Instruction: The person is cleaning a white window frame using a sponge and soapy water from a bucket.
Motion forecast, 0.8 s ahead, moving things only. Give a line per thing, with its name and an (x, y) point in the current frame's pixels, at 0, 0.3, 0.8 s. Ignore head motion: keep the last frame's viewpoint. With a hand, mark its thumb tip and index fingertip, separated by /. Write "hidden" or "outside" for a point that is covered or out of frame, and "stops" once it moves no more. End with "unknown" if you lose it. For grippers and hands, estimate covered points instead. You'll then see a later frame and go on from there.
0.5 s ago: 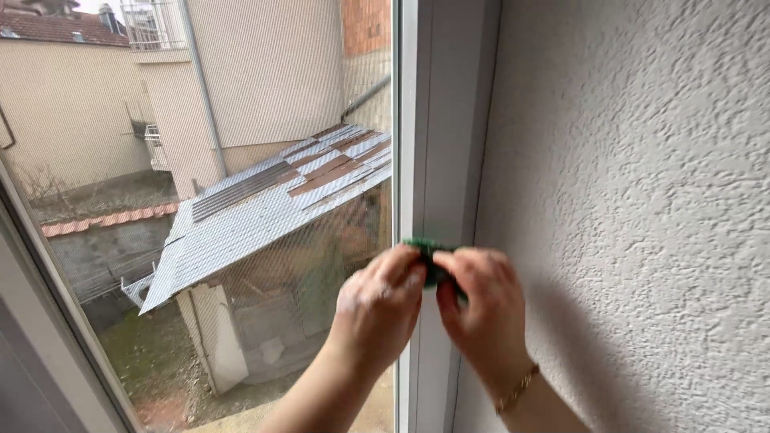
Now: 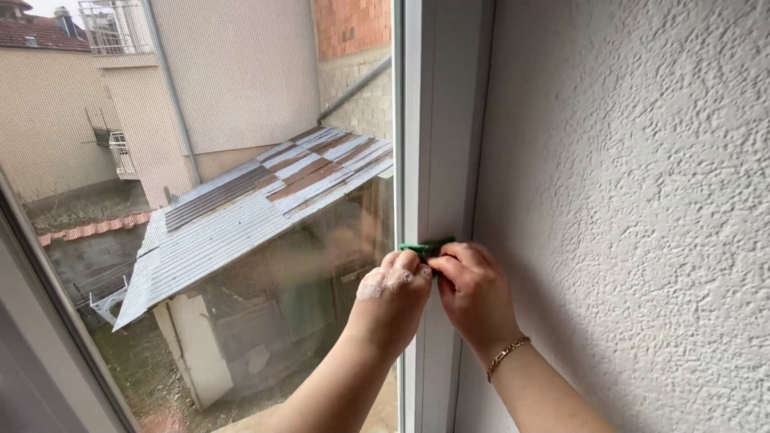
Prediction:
green sponge: (427, 253) (425, 302) (425, 348)
left hand: (412, 276)/(421, 274) (407, 325)/(418, 328) (408, 369)/(418, 368)
right hand: (441, 265)/(430, 262) (439, 316)/(427, 312) (439, 359)/(428, 357)

